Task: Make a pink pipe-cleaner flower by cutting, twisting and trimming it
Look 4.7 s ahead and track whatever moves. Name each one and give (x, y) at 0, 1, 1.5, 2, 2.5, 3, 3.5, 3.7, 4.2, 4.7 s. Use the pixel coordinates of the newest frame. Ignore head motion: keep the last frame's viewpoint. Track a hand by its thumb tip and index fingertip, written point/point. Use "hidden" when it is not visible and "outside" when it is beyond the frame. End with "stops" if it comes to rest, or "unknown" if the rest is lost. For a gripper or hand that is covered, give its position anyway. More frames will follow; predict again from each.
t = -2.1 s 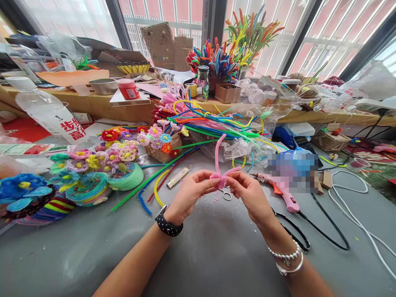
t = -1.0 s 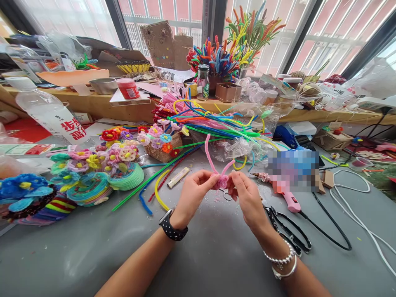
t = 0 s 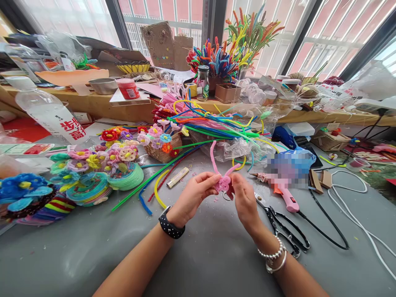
pink pipe-cleaner flower: (224, 182) (220, 179) (218, 179) (218, 178) (217, 178) (215, 179) (217, 180) (217, 178) (220, 180) (217, 181)
left hand: (221, 178)/(223, 183) (220, 179)/(216, 175) (218, 176)/(215, 174) (219, 178)/(215, 174) (218, 175)/(215, 175) (217, 176)/(210, 171) (219, 178)/(209, 172) (217, 179)/(213, 174) (218, 184)/(220, 181) (219, 176)/(210, 171)
right hand: (232, 176)/(227, 188) (231, 175)/(232, 175) (229, 185)/(217, 177) (229, 180)/(230, 174) (228, 183)/(224, 182) (230, 181)/(225, 176) (225, 183)/(222, 181) (222, 182)/(221, 183) (222, 181)/(220, 185) (226, 185)/(220, 181)

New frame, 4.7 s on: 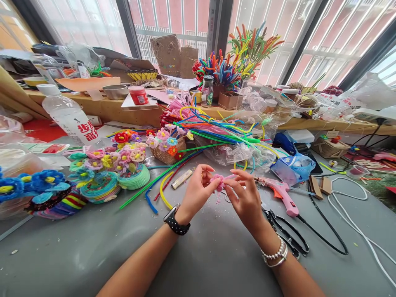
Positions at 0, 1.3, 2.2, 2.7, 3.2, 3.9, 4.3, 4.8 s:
pink pipe-cleaner flower: (220, 183) (216, 184) (214, 176) (217, 180) (223, 180) (222, 181) stops
left hand: (222, 178)/(214, 173) (219, 179)/(213, 177) (213, 177)/(209, 174) (217, 179)/(213, 174) (219, 185)/(222, 183) (224, 181)/(213, 174) (224, 181)/(216, 176) (226, 183)/(223, 186)
right hand: (228, 187)/(223, 183) (223, 188)/(218, 186) (224, 183)/(222, 183) (225, 186)/(221, 183) (223, 184)/(225, 191) (227, 181)/(227, 185) stops

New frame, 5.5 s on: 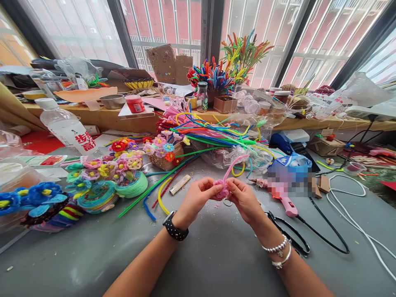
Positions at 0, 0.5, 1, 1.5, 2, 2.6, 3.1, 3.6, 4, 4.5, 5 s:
pink pipe-cleaner flower: (222, 189) (205, 172) (203, 170) (202, 170) (201, 169) (206, 174) (209, 174) (211, 176) (208, 173) (200, 170) (207, 176)
small silver scissors: (226, 202) (222, 195) (222, 194) (224, 199) (228, 202) (226, 180) (219, 192) (218, 191) (216, 186) (221, 185) (215, 192)
left hand: (223, 186)/(221, 190) (201, 171)/(206, 167) (189, 164)/(203, 166) (187, 163)/(202, 165) (190, 164)/(200, 165) (209, 175)/(209, 171) (210, 176)/(209, 170) (212, 177)/(205, 170) (208, 173)/(200, 167) (200, 168)/(193, 163) (207, 174)/(200, 166)
right hand: (227, 181)/(225, 189) (226, 201)/(226, 196) (229, 199)/(231, 195) (232, 204)/(233, 200) (236, 210)/(237, 208) (220, 189)/(224, 189) (211, 202)/(217, 209) (210, 200)/(218, 210) (211, 193)/(219, 209) (217, 196)/(221, 206) (208, 204)/(217, 214)

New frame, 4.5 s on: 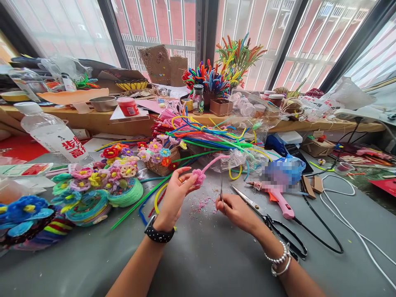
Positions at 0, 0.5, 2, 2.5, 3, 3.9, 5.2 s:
pink pipe-cleaner flower: (199, 177) (206, 182) (204, 182) (206, 183) (205, 184) (202, 181) (207, 184)
small silver scissors: (221, 192) (214, 200) stops
left hand: (198, 175)/(191, 169) (206, 180)/(198, 172) (204, 181)/(195, 171) (206, 181)/(197, 172) (206, 181)/(197, 172) (203, 178)/(194, 172) (210, 183)/(200, 174)
right hand: (216, 203)/(220, 212) (208, 212)/(216, 220) (207, 210)/(217, 221) (206, 214)/(217, 217) (206, 213)/(218, 218) (209, 206)/(217, 215) (209, 203)/(216, 217)

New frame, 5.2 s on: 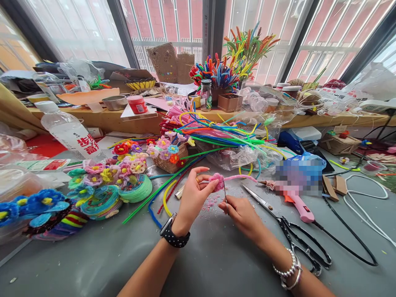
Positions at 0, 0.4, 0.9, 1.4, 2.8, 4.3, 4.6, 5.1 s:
pink pipe-cleaner flower: (217, 181) (215, 179) (217, 182) (224, 188) (218, 182) stops
small silver scissors: (225, 196) (227, 194) (250, 185) (250, 189) (227, 203) stops
left hand: (219, 180)/(209, 171) (217, 179)/(206, 170) (221, 182)/(210, 171) (229, 189)/(220, 177) (219, 179)/(207, 170) (220, 178)/(210, 166) (219, 179)/(207, 169) (220, 180)/(208, 170)
right hand: (219, 201)/(226, 216) (221, 200)/(230, 217) (236, 190)/(239, 197) (232, 192)/(233, 195) (220, 214)/(226, 225) (217, 204)/(230, 223) (218, 209)/(226, 223) (217, 216)/(226, 216)

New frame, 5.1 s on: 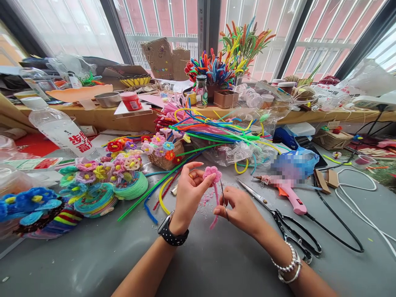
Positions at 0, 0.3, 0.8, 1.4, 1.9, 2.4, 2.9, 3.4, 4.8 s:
right hand: (211, 210)/(221, 211) (209, 208)/(221, 211) (210, 206)/(222, 213) (209, 208)/(232, 215) (212, 202)/(231, 216) (218, 205)/(224, 215) (215, 199)/(223, 218) (213, 200)/(221, 218) (216, 206)/(222, 217)

